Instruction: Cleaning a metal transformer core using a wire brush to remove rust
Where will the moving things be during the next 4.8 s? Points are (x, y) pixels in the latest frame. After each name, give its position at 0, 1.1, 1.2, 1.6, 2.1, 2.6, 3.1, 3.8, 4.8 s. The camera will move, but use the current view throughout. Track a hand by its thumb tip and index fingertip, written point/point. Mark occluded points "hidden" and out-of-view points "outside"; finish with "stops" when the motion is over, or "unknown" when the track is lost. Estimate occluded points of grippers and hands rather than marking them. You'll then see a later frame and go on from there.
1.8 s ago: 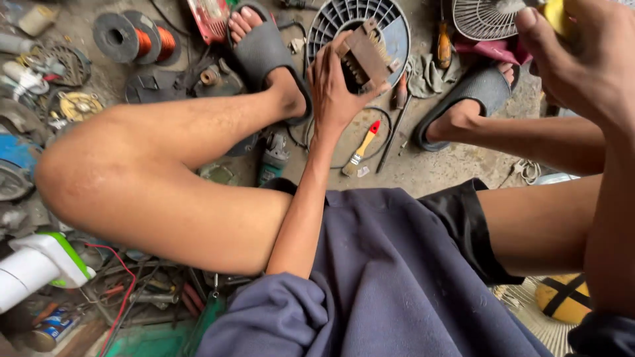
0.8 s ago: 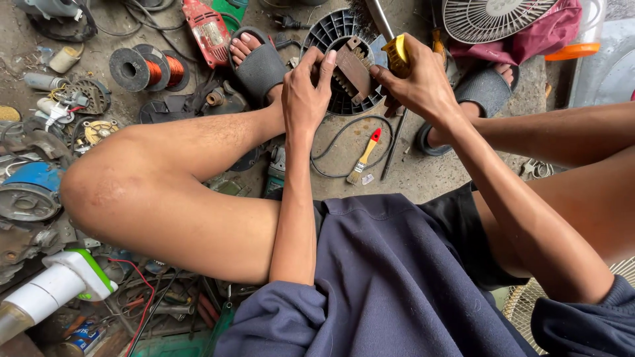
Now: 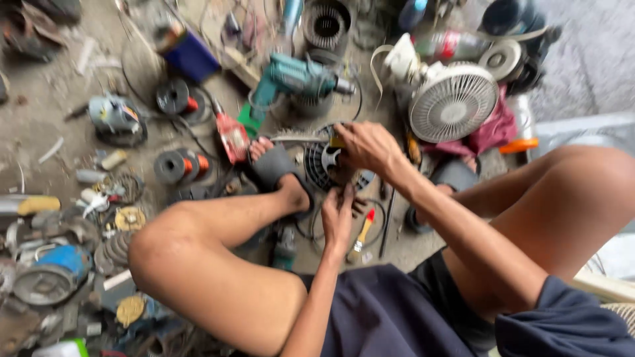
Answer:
rusty metal transformer core: (347, 182) (354, 168) (354, 169) (355, 164) (349, 159) (350, 157) (353, 159) (352, 163) (346, 155)
yellow-handled wire brush: (327, 138) (322, 134) (323, 135) (346, 120) (359, 119) (361, 117) (354, 114) (383, 122) (402, 200)
left hand: (351, 187)/(355, 194) (373, 188)/(377, 181) (373, 188)/(377, 181) (365, 188)/(364, 201) (343, 173)/(341, 180) (343, 172)/(335, 170) (347, 176)/(343, 176) (377, 182)/(330, 144) (371, 170)/(333, 139)
right hand: (345, 157)/(340, 126) (341, 144)/(345, 131) (341, 145)/(345, 131) (354, 143)/(361, 123) (361, 143)/(369, 128) (361, 142)/(368, 127) (352, 139)/(360, 126) (372, 132)/(384, 143) (402, 213)/(419, 219)

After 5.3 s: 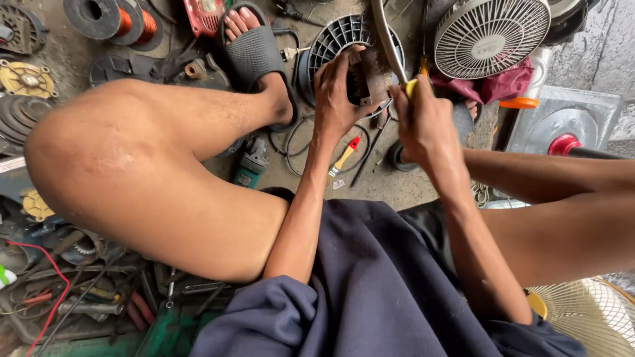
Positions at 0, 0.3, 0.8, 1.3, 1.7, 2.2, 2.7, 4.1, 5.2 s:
yellow-handled wire brush: (404, 81) (405, 104) (403, 69) (423, 96) (425, 90) (425, 108) (427, 138) (391, 87) (395, 72)
right hand: (395, 90)/(407, 99) (398, 118)/(410, 113) (393, 76)/(407, 81) (415, 105)/(420, 110) (422, 99)/(430, 110) (417, 120)/(426, 135) (425, 157)/(438, 165) (381, 98)/(399, 83) (380, 80)/(397, 94)

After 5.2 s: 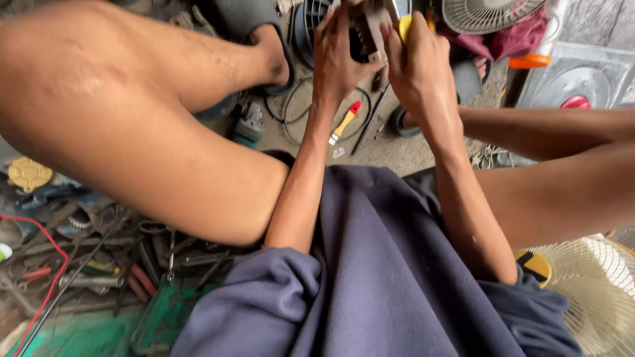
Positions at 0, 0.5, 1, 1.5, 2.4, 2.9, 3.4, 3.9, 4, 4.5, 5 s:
rusty metal transformer core: (367, 33) (366, 38) (366, 41) (357, 42) (348, 36) (338, 40) (339, 44) (355, 38) (345, 40) (364, 37) (365, 35)
yellow-handled wire brush: (400, 20) (401, 38) (419, 49) (390, 48) (384, 14) (408, 68) (406, 69) (413, 65) (410, 66) (415, 65) (412, 74)
left hand: (379, 61)/outside (382, 67)/(358, 7) (383, 67)/(353, 10) (371, 72)/(354, 10) (359, 46)/(351, 3) (355, 72)/(333, 13) (357, 74)/(339, 10) (370, 71)/(353, 6) (361, 71)/(344, 8) (377, 68)/(360, 3) (376, 69)/outside
right hand: (384, 29)/(401, 46) (391, 49)/(408, 57) (410, 66)/(427, 67) (389, 66)/(401, 67) (384, 39)/(399, 47) (405, 86)/(410, 89) (403, 87)/(408, 91) (410, 85)/(414, 89) (407, 87)/(411, 91) (411, 84)/(415, 85) (410, 94)/(423, 108)

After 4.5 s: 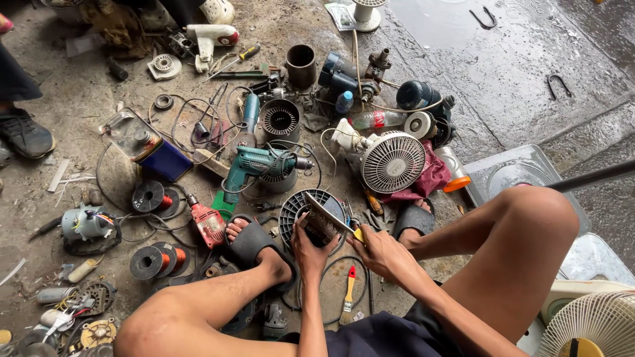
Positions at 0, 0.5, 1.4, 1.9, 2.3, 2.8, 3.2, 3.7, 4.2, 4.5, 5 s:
yellow-handled wire brush: (350, 230) (353, 235) (346, 227) (348, 235) (336, 220) (351, 217) (328, 211) (349, 224) (361, 231) (349, 217) (346, 243)
right hand: (353, 242)/(361, 240) (358, 247)/(375, 250) (349, 239)/(359, 234) (355, 250)/(365, 245) (338, 230)/(350, 228) (351, 230)/(363, 224) (328, 221)/(341, 217) (348, 232)/(364, 235) (362, 241)/(380, 247) (346, 224)/(360, 227) (344, 252)/(359, 253)

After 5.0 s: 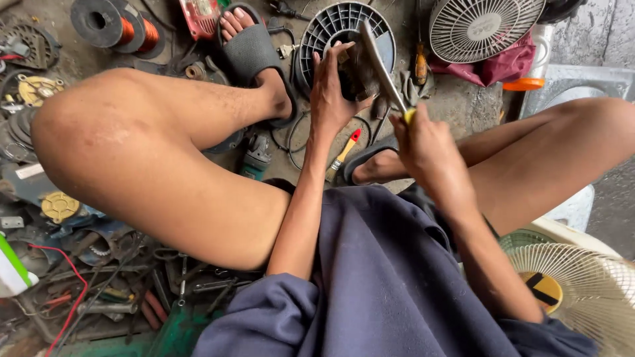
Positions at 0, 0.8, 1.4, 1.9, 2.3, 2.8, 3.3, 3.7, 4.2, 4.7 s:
yellow-handled wire brush: (403, 110) (412, 115) (389, 61) (385, 37) (389, 57) (400, 42) (408, 58) (390, 71) (377, 56) (384, 63)
right hand: (395, 121)/(412, 129) (407, 126)/(425, 136) (380, 70)/(398, 84) (376, 43)/(398, 64) (383, 68)/(391, 78) (392, 49)/(406, 64) (400, 67)/(416, 79) (380, 80)/(393, 79) (369, 63)/(386, 75) (376, 73)/(394, 89)

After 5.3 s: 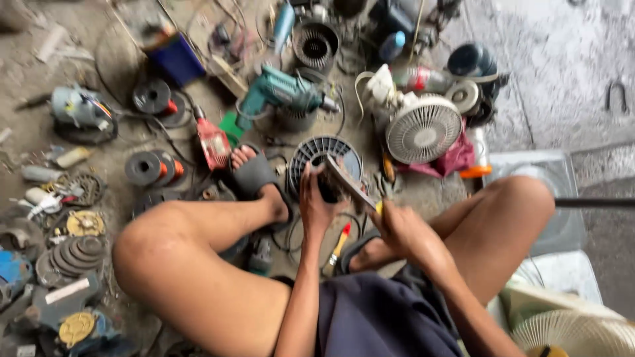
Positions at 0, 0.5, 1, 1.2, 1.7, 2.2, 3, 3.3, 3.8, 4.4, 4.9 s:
rusty metal transformer core: (332, 185) (330, 173) (331, 172) (331, 171) (331, 173) (333, 173) (311, 177) (331, 182) (334, 179) (335, 175) (335, 174)
yellow-handled wire brush: (371, 203) (368, 194) (359, 187) (361, 188) (364, 195) (375, 198) (341, 167) (368, 207) (351, 175) (354, 169) (364, 193)
left hand: (348, 203)/(324, 169) (346, 190)/(325, 158) (347, 189)/(321, 157) (349, 189)/(319, 157) (346, 192)/(321, 153) (348, 190)/(323, 156) (290, 229)/(290, 196) (346, 198)/(322, 165) (351, 194)/(322, 161) stops
right hand: (373, 225)/(381, 212) (367, 205)/(383, 208) (357, 197)/(368, 182) (358, 199)/(367, 192) (360, 206)/(377, 177) (378, 213)/(391, 215) (356, 188)/(360, 184) (364, 218)/(378, 217) (347, 184)/(358, 184) (349, 176)/(365, 185) (362, 208)/(371, 204)

